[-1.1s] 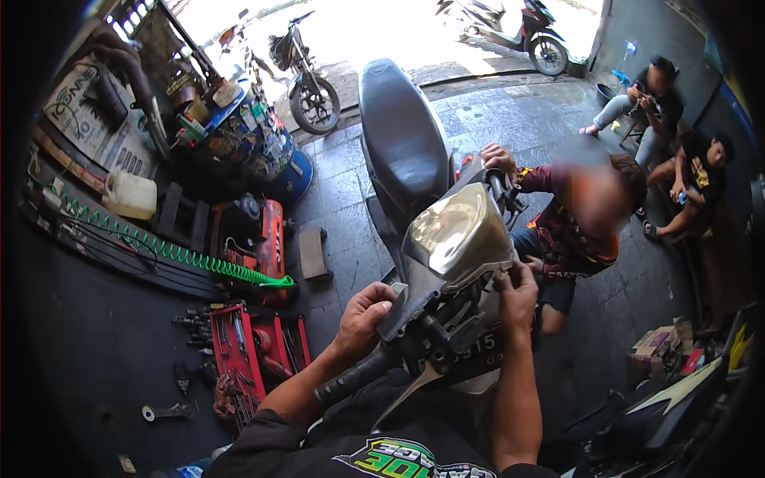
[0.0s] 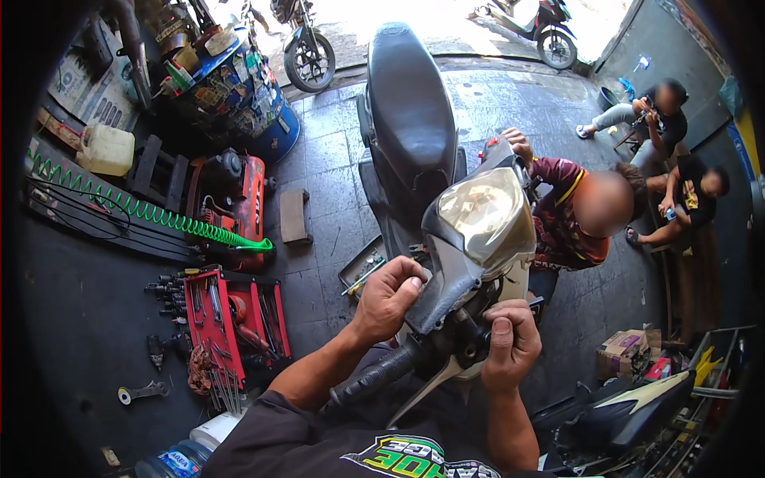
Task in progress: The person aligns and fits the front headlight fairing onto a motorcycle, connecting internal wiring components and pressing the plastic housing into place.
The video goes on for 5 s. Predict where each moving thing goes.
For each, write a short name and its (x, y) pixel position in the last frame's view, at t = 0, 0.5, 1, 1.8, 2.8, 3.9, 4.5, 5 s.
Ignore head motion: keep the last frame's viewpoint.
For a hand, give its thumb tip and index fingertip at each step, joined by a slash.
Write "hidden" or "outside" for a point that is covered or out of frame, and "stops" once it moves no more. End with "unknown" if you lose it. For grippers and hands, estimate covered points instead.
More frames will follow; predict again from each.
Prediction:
headlight fairing with dark plastic housing: (476, 237) (461, 239) (457, 239) (464, 237) (464, 241) (476, 243) (476, 246) (478, 239)
right hand: (498, 316)/(494, 318) (447, 352)/(449, 333) (436, 344)/(444, 334) (427, 333)/(431, 324) (438, 373)/(443, 366) (445, 401)/(453, 384) (609, 439)/(609, 438) (485, 436)/(487, 431)

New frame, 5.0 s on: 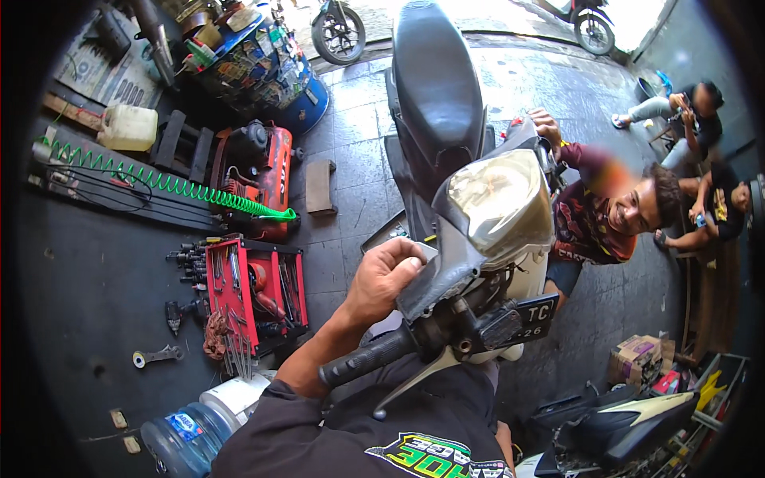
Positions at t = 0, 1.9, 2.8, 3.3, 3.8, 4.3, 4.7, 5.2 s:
headlight fairing with dark plastic housing: (488, 222) (474, 207) (466, 202) (475, 210) (479, 219) (481, 224) stops
short thin metal wire: hidden hidden (483, 273) (490, 277) (506, 282) (523, 279) hidden hidden
left hand: (417, 262)/(424, 262) (394, 244)/(411, 258) (390, 234)/(407, 250) (402, 233)/(413, 258) (419, 238)/(422, 274) (406, 311)/(428, 281) (419, 319)/(438, 283) (424, 317)/(437, 280)
right hand: (487, 425)/(491, 420) (497, 271)/(500, 260) (494, 284)/(489, 280) (502, 287)/(497, 285) (512, 286)/(507, 285) (535, 286)/(529, 282) (531, 291)/(525, 285) (530, 296)/(521, 292)

